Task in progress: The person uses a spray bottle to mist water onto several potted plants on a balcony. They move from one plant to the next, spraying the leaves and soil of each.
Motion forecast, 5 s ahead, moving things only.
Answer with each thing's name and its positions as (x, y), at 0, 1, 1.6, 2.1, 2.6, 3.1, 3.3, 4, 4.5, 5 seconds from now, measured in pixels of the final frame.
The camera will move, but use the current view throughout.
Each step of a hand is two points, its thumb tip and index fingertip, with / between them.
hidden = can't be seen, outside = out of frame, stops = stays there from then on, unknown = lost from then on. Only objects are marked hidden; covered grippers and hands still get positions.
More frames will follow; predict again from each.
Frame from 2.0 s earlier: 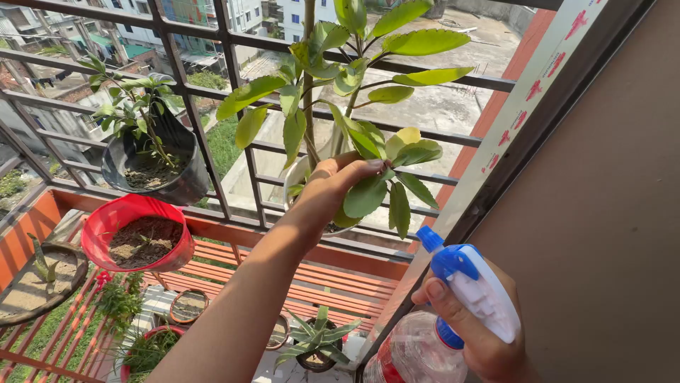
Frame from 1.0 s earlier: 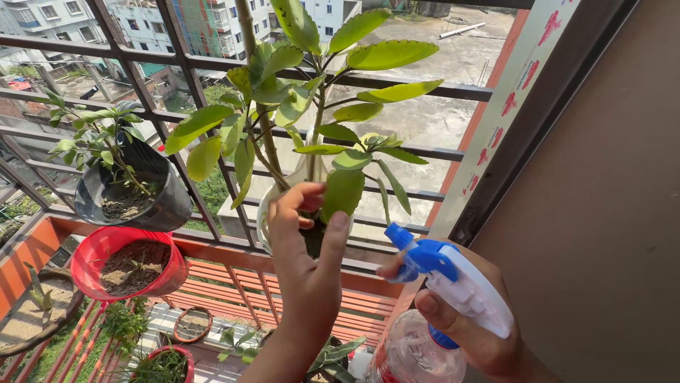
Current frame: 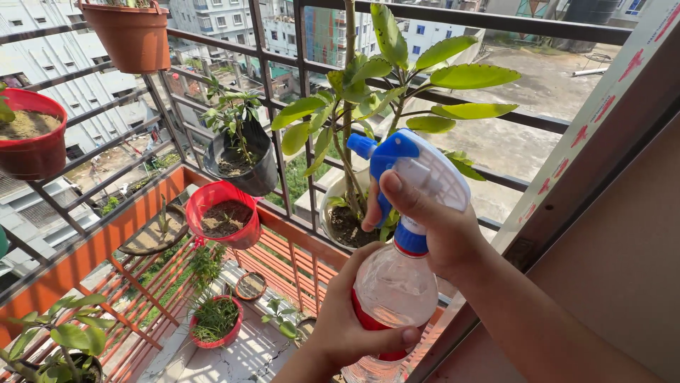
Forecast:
clear spray bottle with blue and white trigger head: (402, 261) (363, 313) (311, 301) (230, 267) (134, 236) (124, 236) (91, 236) (124, 240) (228, 265) (296, 314)
left hand: (409, 332)/(393, 250) (163, 117)/(292, 85) (81, 140)/(235, 95) outside/(98, 65) outside/(67, 28) outside/(69, 35) outside/(64, 31) outside/(105, 53) (86, 85)/(210, 90) (238, 124)/(334, 137)
right hand: (388, 175)/(375, 173) (333, 260)/(325, 240) (289, 250)/(268, 232) (172, 200)/(170, 201) (78, 186)/(113, 193) (79, 166)/(106, 190) (60, 189)/(83, 187) (102, 189)/(121, 184) (214, 209)/(232, 217) (315, 270)/(322, 248)

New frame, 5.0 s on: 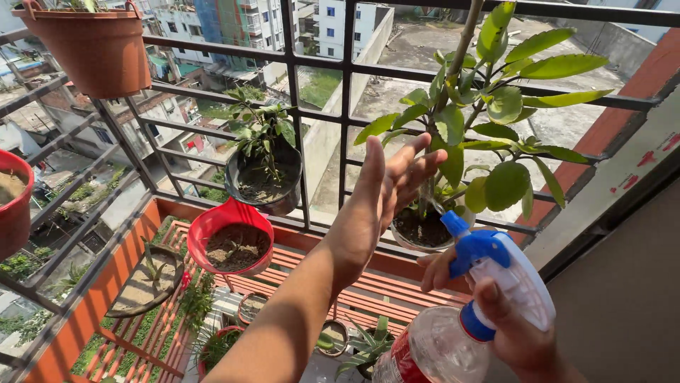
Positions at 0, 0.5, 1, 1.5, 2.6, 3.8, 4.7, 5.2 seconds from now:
clear spray bottle with blue and white trigger head: (464, 330) (577, 366) outside outside outside outside outside outside
left hand: (367, 141)/(425, 138) (446, 188)/(422, 166) (532, 186)/(470, 144) (519, 192)/(497, 184) (488, 223)/(486, 185) (456, 161)/(466, 164) (433, 154)/(452, 159) (449, 148)/(467, 169)
right hand: (491, 282)/(442, 255) (580, 305)/(571, 295) (631, 332)/(603, 324) (599, 335)/(569, 329) (624, 371)/(572, 341) (549, 326)/(536, 339) (579, 316)/(539, 314) (587, 330)/(546, 319)

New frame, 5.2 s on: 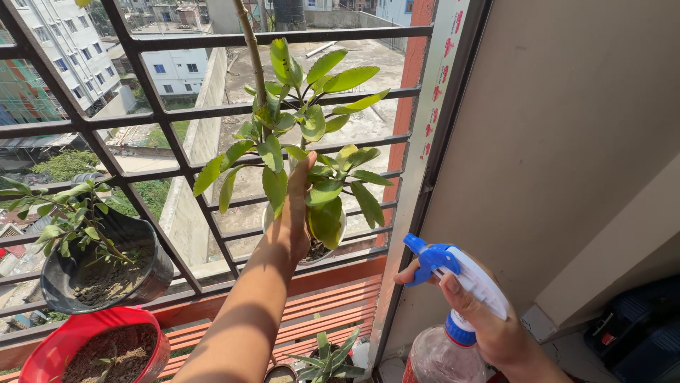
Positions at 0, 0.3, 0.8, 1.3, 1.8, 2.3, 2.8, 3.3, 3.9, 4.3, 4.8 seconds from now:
clear spray bottle with blue and white trigger head: (457, 336) (465, 340) (465, 335) (462, 326) (466, 325) (453, 336) (442, 334) (443, 318) (439, 328) (449, 329) (449, 321)
left hand: (305, 159)/(329, 171) (325, 185)/(333, 189) (318, 199)/(328, 194) (335, 198)/(332, 204) (330, 186)/(334, 188) (306, 174)/(320, 169) (284, 174)/(340, 163) (303, 173)/(347, 163) (326, 190)/(344, 187) (293, 182)/(324, 175) (373, 271)/(353, 230)
right hand: (449, 269)/(425, 272) (458, 273)/(433, 286) (467, 267)/(431, 273) (455, 251)/(437, 262) (458, 248)/(448, 265) (438, 279)/(418, 280) (436, 272)/(412, 280) (435, 242)/(429, 256) (432, 262)/(412, 268) (445, 260)/(422, 265) (439, 242)/(422, 236)

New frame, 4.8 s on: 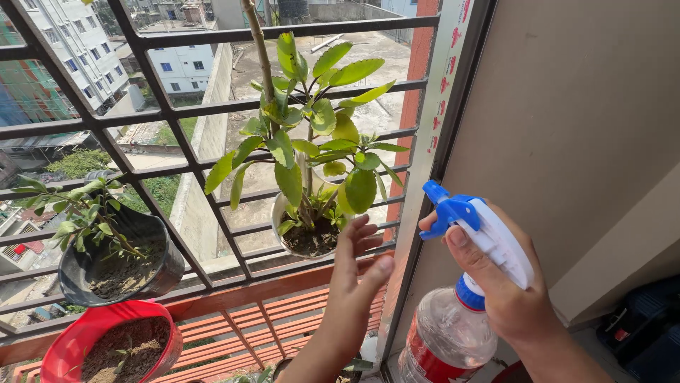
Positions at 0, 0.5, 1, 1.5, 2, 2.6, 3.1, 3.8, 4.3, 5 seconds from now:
clear spray bottle with blue and white trigger head: (464, 305) (310, 302) (226, 374) (228, 354) (218, 346) (229, 341) (232, 354) outside outside (278, 377)
left hand: (387, 259)/(365, 221) (335, 257)/(311, 222) (250, 320)/(266, 289) (244, 302)/(252, 277) (214, 288)/(234, 258) (239, 273)/(249, 242) (242, 284)/(248, 264) (249, 325)/(242, 287) (291, 333)/(271, 290) (288, 326)/(289, 307)
right hand: (454, 228)/(435, 224) (275, 341)/(301, 217) (276, 201)/(308, 155) (278, 193)/(293, 169) (286, 186)/(303, 156) (291, 172)/(299, 142) (310, 204)/(305, 160) (338, 176)/(306, 162) (323, 194)/(309, 172) (323, 200)/(315, 173)

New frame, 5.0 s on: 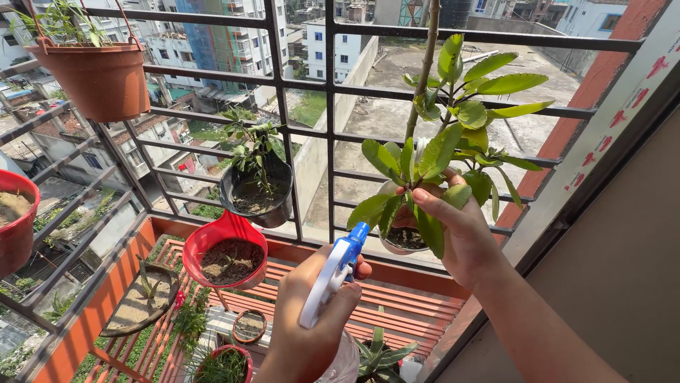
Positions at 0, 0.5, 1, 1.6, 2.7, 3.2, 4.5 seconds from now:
clear spray bottle with blue and white trigger head: (333, 324) (332, 312) (346, 308) (315, 315) (289, 309) (294, 308) (346, 286)
left hand: (354, 288)/(359, 274) (363, 274)/(363, 264) (376, 278)/(379, 268) (337, 284)/(346, 267) (313, 262)/(328, 251) (319, 260)/(327, 256) (386, 238)/(393, 226)
right hand: (420, 194)/(419, 169) (409, 191)/(413, 165) (404, 186)/(416, 162) (409, 186)/(419, 162) (412, 204)/(405, 179) (426, 203)/(412, 188) (482, 224)/(454, 204)

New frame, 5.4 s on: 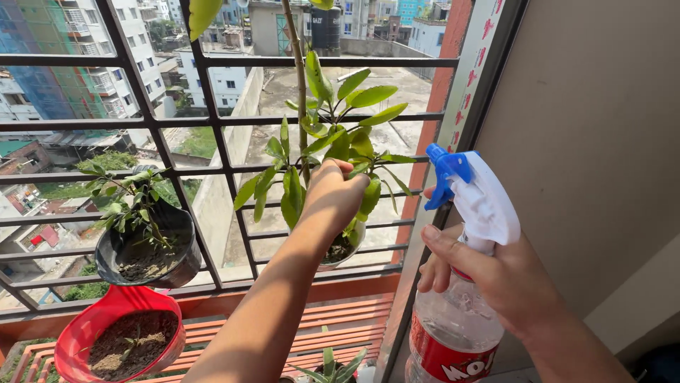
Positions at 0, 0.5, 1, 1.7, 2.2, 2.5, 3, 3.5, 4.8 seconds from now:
clear spray bottle with blue and white trigger head: (464, 285) (472, 296) (480, 317) (476, 341) (444, 357) (444, 340) (445, 321) (432, 320) (462, 303)
left hand: (365, 170)/(345, 166) (360, 161)/(327, 154) (377, 164)/(348, 145) (327, 173)/(304, 147) (350, 186)/(323, 158) (354, 197)/(338, 174) (345, 184)/(338, 168) (321, 155)/(328, 146) (301, 168)/(320, 158)
right hand: (432, 237)/(432, 212) (456, 230)/(434, 211) (455, 241)/(433, 220) (456, 301)/(455, 258) (434, 305)/(442, 280) (432, 285)/(423, 274) (423, 262)/(428, 251) (406, 256)/(402, 251) (450, 229)/(438, 220)

